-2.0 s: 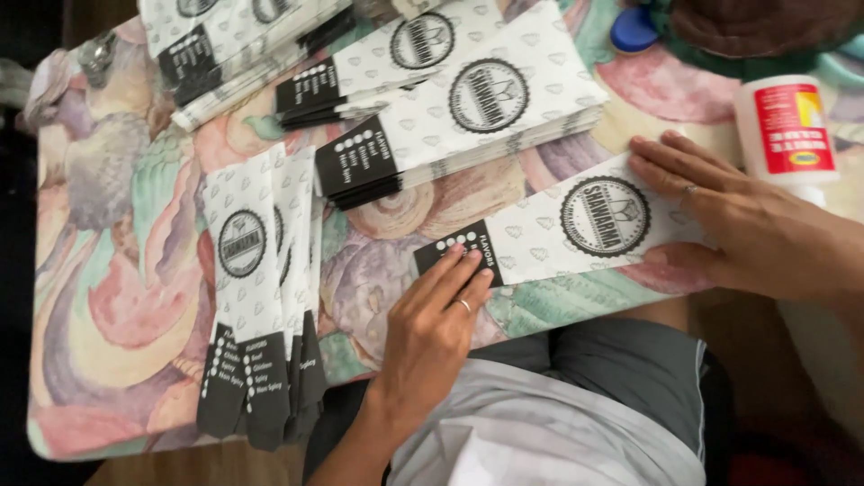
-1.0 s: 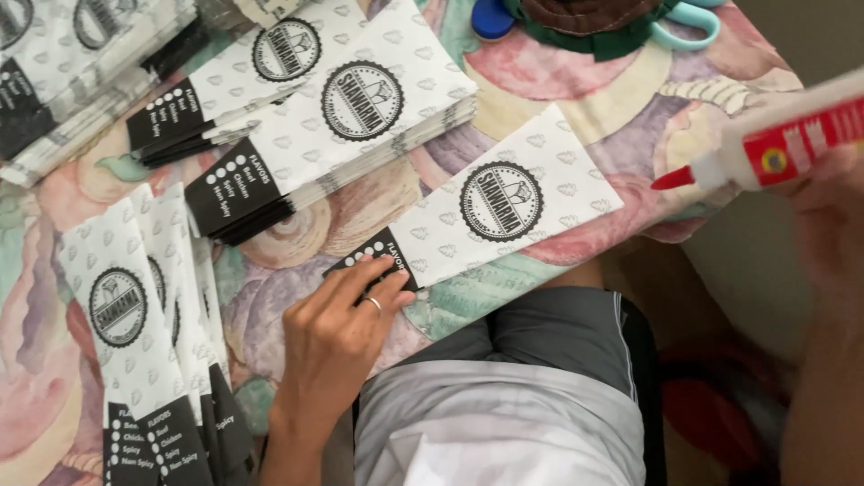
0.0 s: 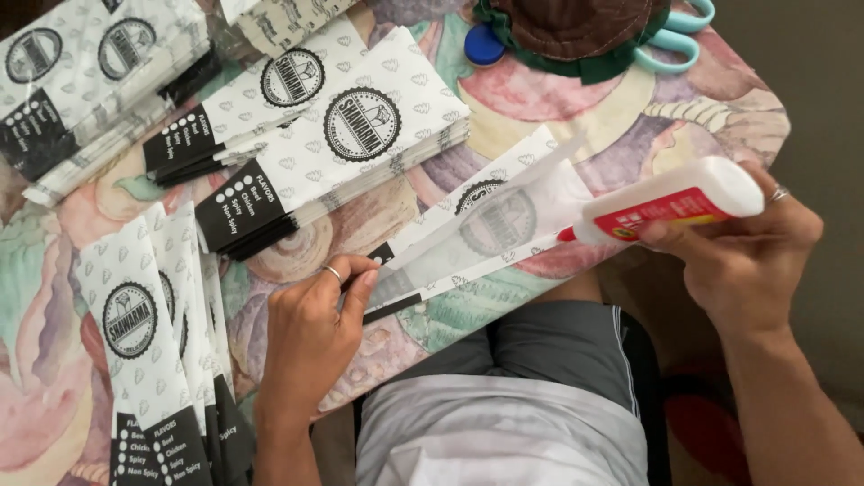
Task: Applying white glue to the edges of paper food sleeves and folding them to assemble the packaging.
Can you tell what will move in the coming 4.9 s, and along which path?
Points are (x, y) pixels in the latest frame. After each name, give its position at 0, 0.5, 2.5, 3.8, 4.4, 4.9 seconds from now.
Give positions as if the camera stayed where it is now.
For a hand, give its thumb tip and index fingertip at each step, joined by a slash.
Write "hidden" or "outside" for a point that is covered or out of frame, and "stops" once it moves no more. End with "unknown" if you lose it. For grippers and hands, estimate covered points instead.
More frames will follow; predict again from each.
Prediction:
white glue bottle with red label: (664, 205) (599, 224) (600, 104) (651, 134) (673, 202) (696, 195)
black and white shawarma paper sleeve: (473, 229) (467, 227) (378, 293) (140, 339) stops
black and white shawarma paper sleeve: (332, 143) (332, 143) (332, 143) (478, 219) (488, 218) (490, 217)
left hand: (372, 275)/(369, 276) (361, 263)/(360, 263) (294, 392)/(285, 392) (422, 291)/(422, 269) (401, 265)/(396, 259) (394, 258)/(391, 262)
right hand: (645, 229)/(690, 203) (583, 244)/(645, 225) (539, 91)/(524, 83) (660, 154)/(674, 75) (660, 233)/(740, 186) (692, 216)/(780, 171)

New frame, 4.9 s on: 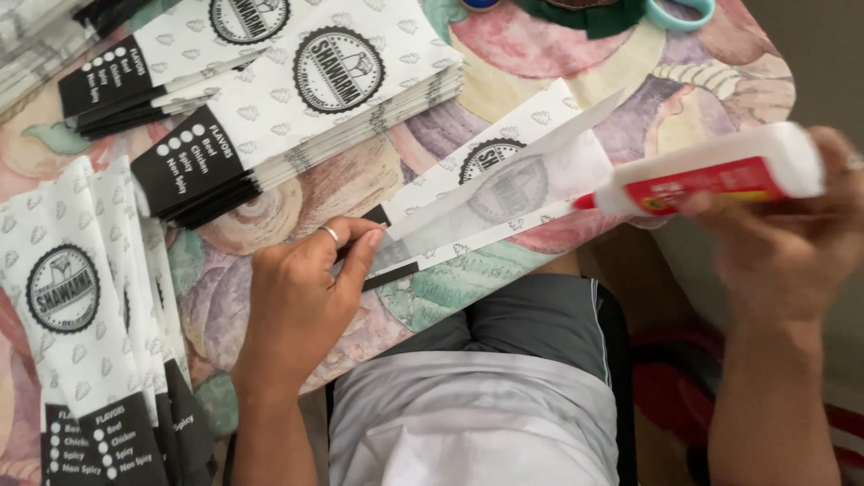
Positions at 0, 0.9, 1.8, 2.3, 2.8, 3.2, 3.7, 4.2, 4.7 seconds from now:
white glue bottle with red label: (705, 175) (425, 263) (648, 257) (642, 259) (677, 99) (649, 88) (649, 88) (671, 80) (801, 150)
black and white shawarma paper sleeve: (483, 192) (474, 190) (463, 198) (471, 196) (409, 254) (110, 323) stops
black and white shawarma paper sleeve: (300, 94) (300, 94) (300, 94) (300, 94) (300, 94) (300, 94) (477, 192) stops
left hand: (377, 236)/(373, 240) (368, 212)/(371, 232) (430, 309)/(420, 251) (424, 342)/(325, 284) (326, 331)/(343, 295) (66, 392)/(22, 387) (403, 272)/(389, 242) (420, 259)/(422, 240) (413, 243)/(404, 230)
right hand: (694, 198)/(789, 153) (420, 284)/(455, 262) (667, 259)/(668, 248) (652, 251)/(628, 219) (651, 105)/(682, 48) (450, 102)/(420, 55) (534, 222)/(503, 205) (691, 131)/(675, 105) (803, 164)/(785, 134)

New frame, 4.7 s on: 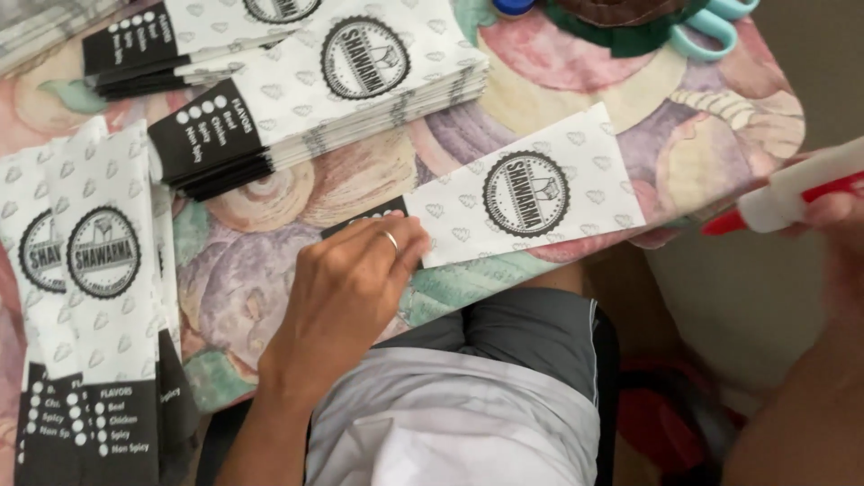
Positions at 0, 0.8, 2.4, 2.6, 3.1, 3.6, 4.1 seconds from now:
white glue bottle with red label: (807, 192) (717, 217) hidden (684, 104) (655, 110) stops
black and white shawarma paper sleeve: (493, 205) (494, 209) (485, 205) (486, 206) (480, 210) (477, 218) (90, 297)
left hand: (426, 243)/(418, 229) (417, 224)/(407, 227) (418, 264)/(448, 243) (410, 269)/(444, 249) (409, 334)/(377, 254) (466, 292)/(471, 259) (26, 361)/outside
right hand: (808, 206)/(792, 175) (692, 248)/(827, 208) unknown

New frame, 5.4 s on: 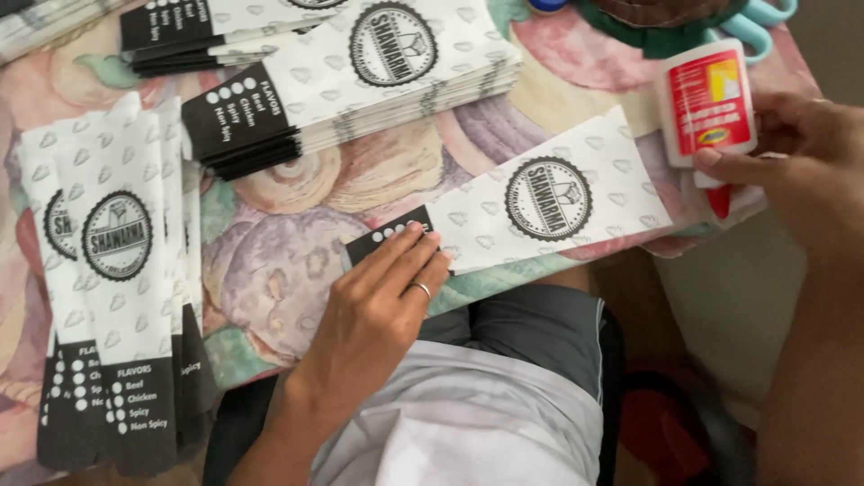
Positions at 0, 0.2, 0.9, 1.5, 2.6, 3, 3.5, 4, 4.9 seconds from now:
white glue bottle with red label: (707, 115) (803, 149) (791, 212) (690, 236) (719, 116) (675, 115) stops
black and white shawarma paper sleeve: (513, 212) (516, 209) (519, 213) (521, 207) (515, 215) (517, 213) (507, 215) (458, 277) (126, 269)
black and white shawarma paper sleeve: (354, 65) (354, 65) (354, 65) (354, 65) (354, 65) (354, 65) (354, 65) (354, 65) (505, 206)
left hand: (431, 271)/(446, 258) (433, 249)/(430, 242) (427, 239)/(421, 244) (420, 229)/(418, 240) (467, 260)/(462, 227) (448, 274)/(446, 233) (501, 312)/(490, 274) (427, 342)/(436, 318) (404, 283)/(400, 260)
right hand: (691, 156)/(726, 101) (776, 181)/(816, 115) (778, 227)/(800, 232) (683, 251)/(732, 240) (747, 96)/(786, 111) (578, 301)/(575, 238) (603, 269)/(605, 214) (576, 55)/(561, 58) (561, 261)/(532, 235)

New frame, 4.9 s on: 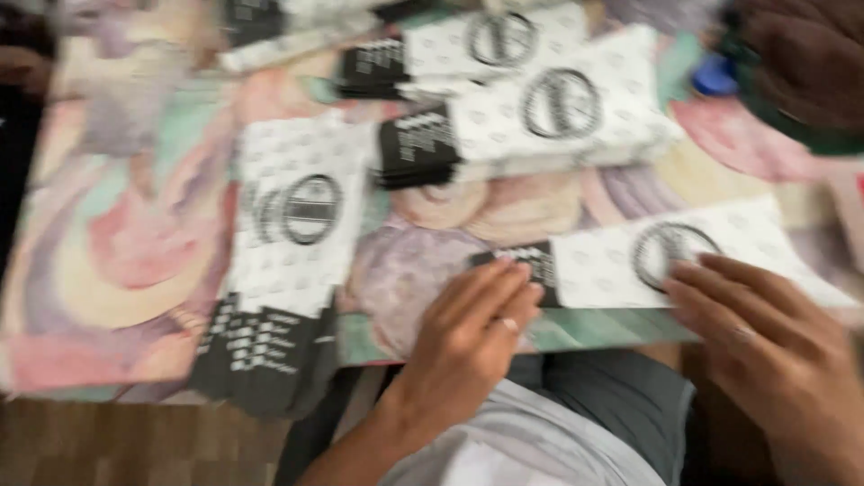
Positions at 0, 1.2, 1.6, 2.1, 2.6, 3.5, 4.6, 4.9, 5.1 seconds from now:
left hand: (537, 311)/(538, 290) (573, 306)/(581, 301) (588, 310)/(599, 306) (549, 317)/(577, 310) (577, 295)/(593, 287) (488, 304)/(482, 256) (557, 294)/(538, 233) stops
right hand: (696, 327)/(667, 296) (740, 320)/(737, 314) (736, 314)/(745, 317) (681, 318)/(671, 252) (681, 321)/(682, 230) (680, 322)/(677, 225) (677, 318)/(677, 226) (697, 328)/(715, 210) (739, 285)/(775, 189)

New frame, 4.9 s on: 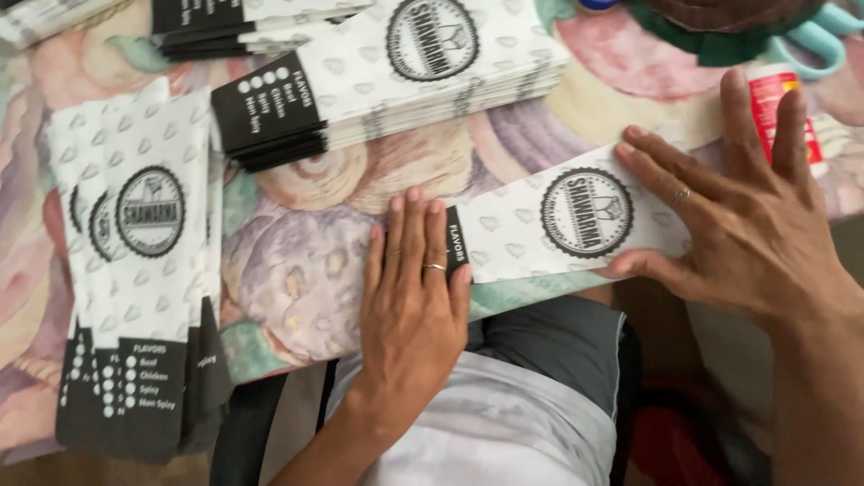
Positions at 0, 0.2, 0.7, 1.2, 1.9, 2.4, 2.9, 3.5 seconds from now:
white glue bottle with red label: (780, 119) (780, 119) (780, 119) (780, 119) outside outside outside (558, 285)
black and white shawarma paper sleeve: (547, 225) (547, 225) (547, 228) (549, 227) (558, 225) (561, 223) (569, 222) (566, 214)
left hand: (467, 265)/(439, 203) (467, 266)/(441, 204) (470, 267)/(439, 206) (457, 259)/(475, 242) (488, 285)/(492, 255) (479, 266)/(485, 253) (465, 235)/(457, 240) (464, 212)/(459, 219)
right hand: (612, 275)/(620, 143) (648, 225)/(678, 111) (617, 255)/(602, 181) (804, 136)/(853, 100) outside outside outside (563, 286)/(628, 313)

